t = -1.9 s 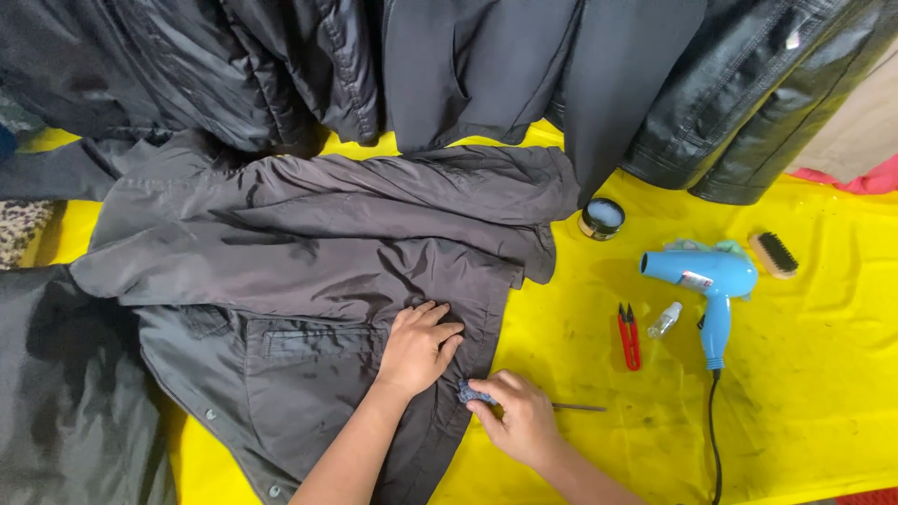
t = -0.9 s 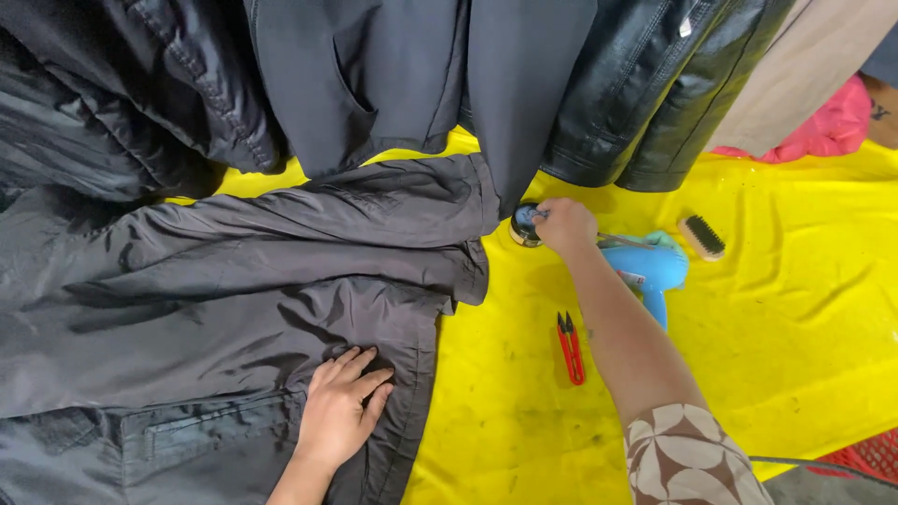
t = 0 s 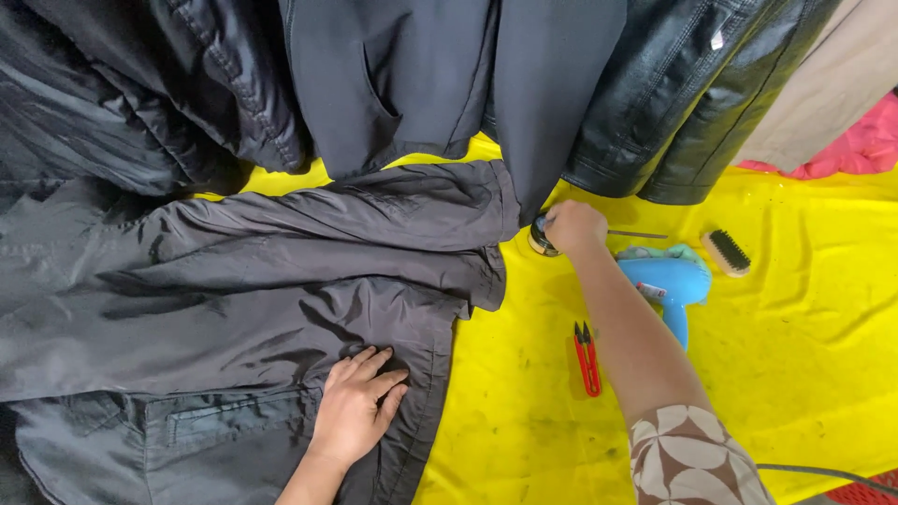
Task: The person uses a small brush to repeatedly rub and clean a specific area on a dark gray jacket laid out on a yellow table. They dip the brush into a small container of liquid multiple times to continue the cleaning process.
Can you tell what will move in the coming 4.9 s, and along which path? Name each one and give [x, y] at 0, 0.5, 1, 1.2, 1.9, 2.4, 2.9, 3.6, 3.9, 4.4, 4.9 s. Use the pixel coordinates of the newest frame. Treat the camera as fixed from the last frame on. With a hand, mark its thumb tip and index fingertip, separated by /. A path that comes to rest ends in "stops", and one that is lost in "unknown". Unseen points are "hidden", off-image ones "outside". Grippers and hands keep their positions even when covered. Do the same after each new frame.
small brush with blue tip and thin handle: [598, 230] [572, 233] [492, 380] [486, 407] [475, 427] [476, 474] [483, 458] [495, 411] [470, 439] [468, 458] [470, 444]
dark gray jacket with white logo: [250, 351] [250, 351] [250, 351] [250, 351] [250, 351] [250, 351] [252, 348] [259, 337] [259, 331] stops
left hand: [405, 390]/[405, 374] [405, 389]/[407, 373] [395, 444]/[397, 416] [397, 459]/[399, 424] [396, 428]/[399, 397] [403, 407]/[403, 379] [372, 492]/[386, 459] [387, 414]/[399, 395] stops
right hand: [542, 226]/[552, 223] [554, 230]/[555, 224] [463, 393]/[454, 364] [448, 422]/[441, 393] [431, 435]/[428, 424] [404, 491]/[405, 476] [423, 464]/[423, 452] [432, 406]/[434, 393] [401, 447]/[405, 435] [396, 478]/[399, 467] [399, 465]/[403, 450]

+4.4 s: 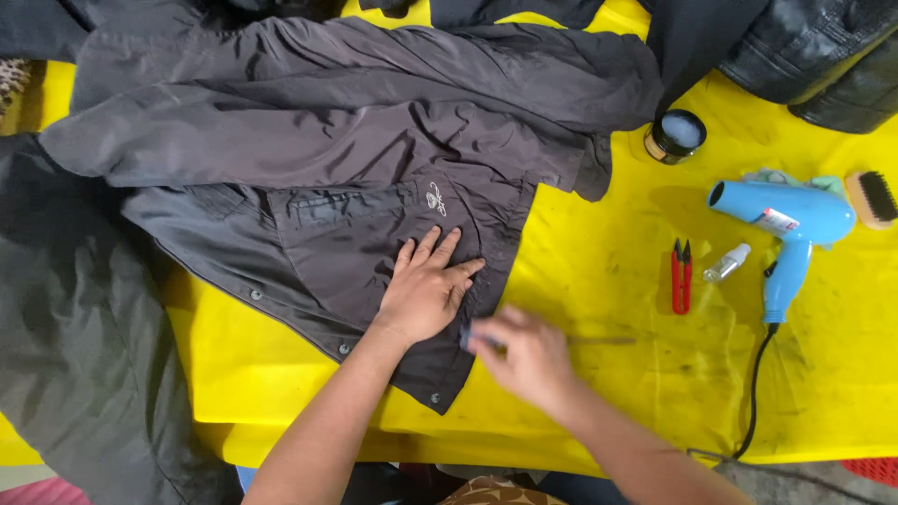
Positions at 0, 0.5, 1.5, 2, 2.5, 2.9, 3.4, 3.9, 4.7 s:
small brush with blue tip and thin handle: [547, 341] [549, 330] [551, 340] [558, 336] [562, 338] [554, 346] [556, 317] [563, 322] [562, 320]
left hand: [468, 282]/[480, 266] [468, 283]/[481, 265] [467, 283]/[479, 266] [468, 287]/[480, 270] [466, 288]/[479, 269] [467, 289]/[478, 269] [452, 395]/[448, 337] [465, 407]/[453, 323] [468, 407]/[456, 325]
right hand: [472, 343]/[474, 334] [475, 332]/[479, 321] [473, 349]/[473, 337] [480, 347]/[477, 336] [485, 343]/[481, 332] [472, 358]/[470, 350] [487, 301]/[492, 286] [483, 311]/[488, 294] [488, 303]/[492, 297]

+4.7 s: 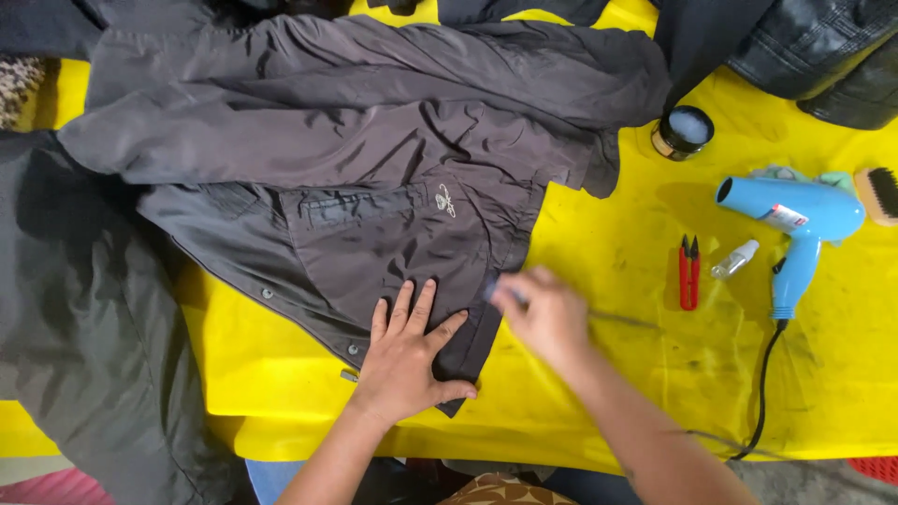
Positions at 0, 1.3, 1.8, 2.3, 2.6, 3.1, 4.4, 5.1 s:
small brush with blue tip and thin handle: [570, 309] [576, 301] [567, 296] [568, 298] [565, 315] [574, 277] [553, 334] [571, 313]
left hand: [477, 393]/[465, 313] [479, 392]/[467, 311] [479, 392]/[467, 313] [499, 341]/[489, 281] [498, 344]/[486, 277] [499, 345]/[481, 267] [495, 349]/[478, 269] [502, 353]/[479, 268]
right hand: [496, 292]/[500, 286] [496, 287]/[502, 279] [497, 275]/[504, 262] [513, 282]/[519, 261] [502, 313]/[500, 295] [503, 263]/[507, 251] [480, 333]/[479, 323] [496, 307]/[496, 294]

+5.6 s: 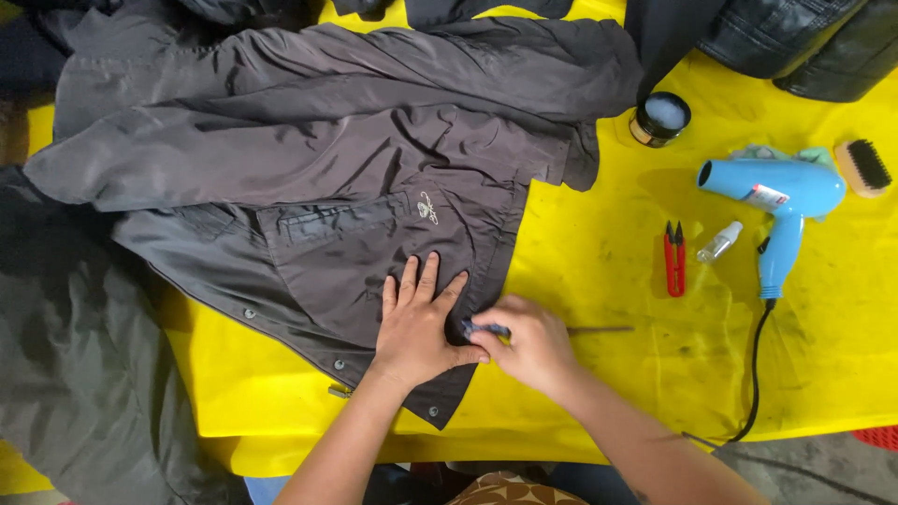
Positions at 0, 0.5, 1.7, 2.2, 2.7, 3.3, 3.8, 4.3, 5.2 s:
small brush with blue tip and thin handle: [547, 330] [553, 329] [583, 288] [574, 292] [570, 301] [564, 300] [567, 308] [565, 303] [576, 263]
left hand: [490, 359]/[463, 274] [493, 362]/[464, 276] [493, 360]/[472, 292] [508, 303]/[495, 240] [508, 307]/[493, 239] [507, 310]/[494, 238] [510, 310]/[493, 233] stops
right hand: [476, 337]/[475, 324] [482, 334]/[482, 321] [516, 277]/[523, 263] [507, 288]/[509, 275] [502, 293]/[502, 282] [496, 290]/[499, 279] [497, 296]/[500, 287] [493, 292]/[497, 283] [509, 248]/[511, 238]

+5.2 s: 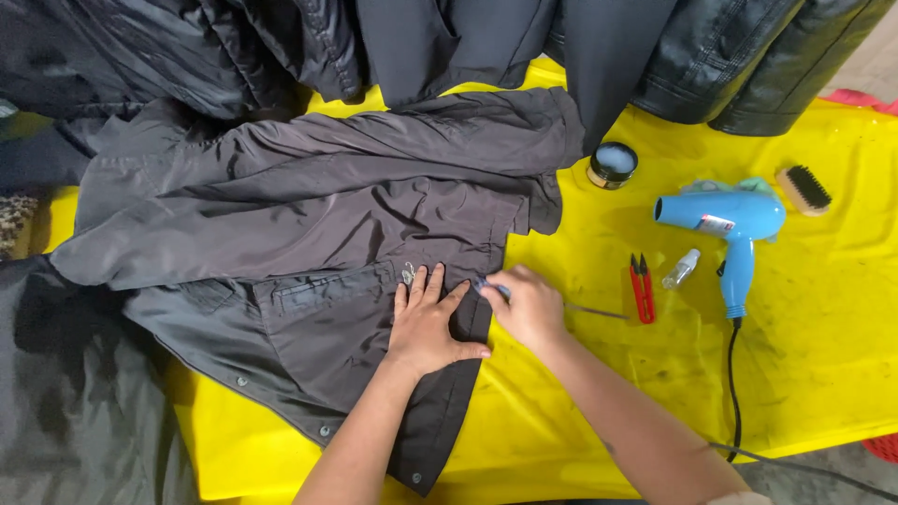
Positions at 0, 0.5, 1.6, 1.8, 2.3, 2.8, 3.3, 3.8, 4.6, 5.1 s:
small brush with blue tip and thin handle: [549, 302] [555, 301] [536, 359] [580, 253] [709, 143] [673, 145] [673, 144] [669, 144] [669, 146] [687, 149]
left hand: [493, 356]/[467, 285] [465, 337]/[465, 296] [459, 327]/[465, 300] [458, 327]/[465, 302] [456, 326]/[461, 303] stops
right hand: [486, 292]/[488, 283] [495, 287]/[498, 279] [469, 362]/[471, 348] [550, 245]/[553, 229] [629, 140]/[633, 123] [608, 157]/[611, 128] [603, 162]/[609, 134] [602, 157]/[612, 137] [600, 154]/[608, 134] [612, 153]/[628, 144]

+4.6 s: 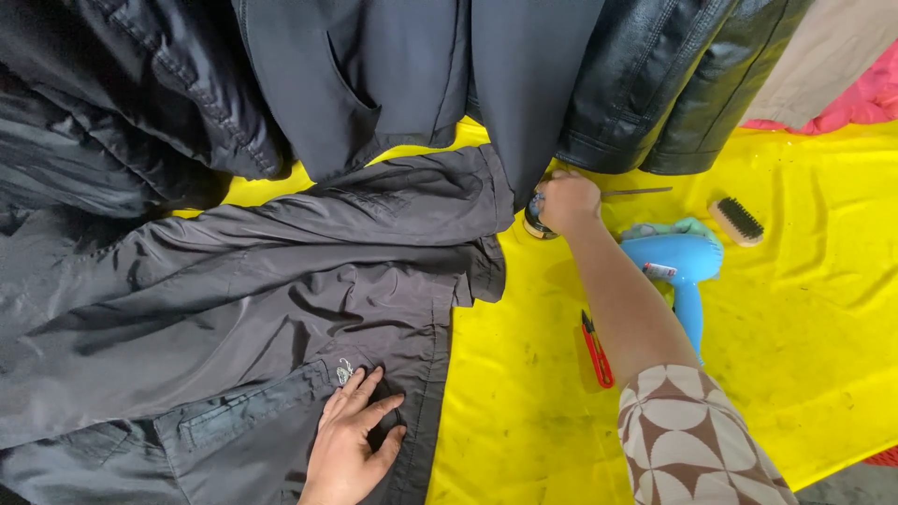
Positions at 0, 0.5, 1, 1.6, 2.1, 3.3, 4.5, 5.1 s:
small brush with blue tip and thin handle: [600, 195] [618, 198] [587, 217] [470, 385] [509, 410] [504, 378] [482, 387] [506, 352]
right hand: [535, 209]/[541, 187] [546, 208]/[561, 197] [552, 197]/[551, 200] [438, 396]/[423, 379] [438, 430]/[431, 417] [435, 384]/[436, 376] [428, 393]/[431, 385] [440, 354]/[443, 346]

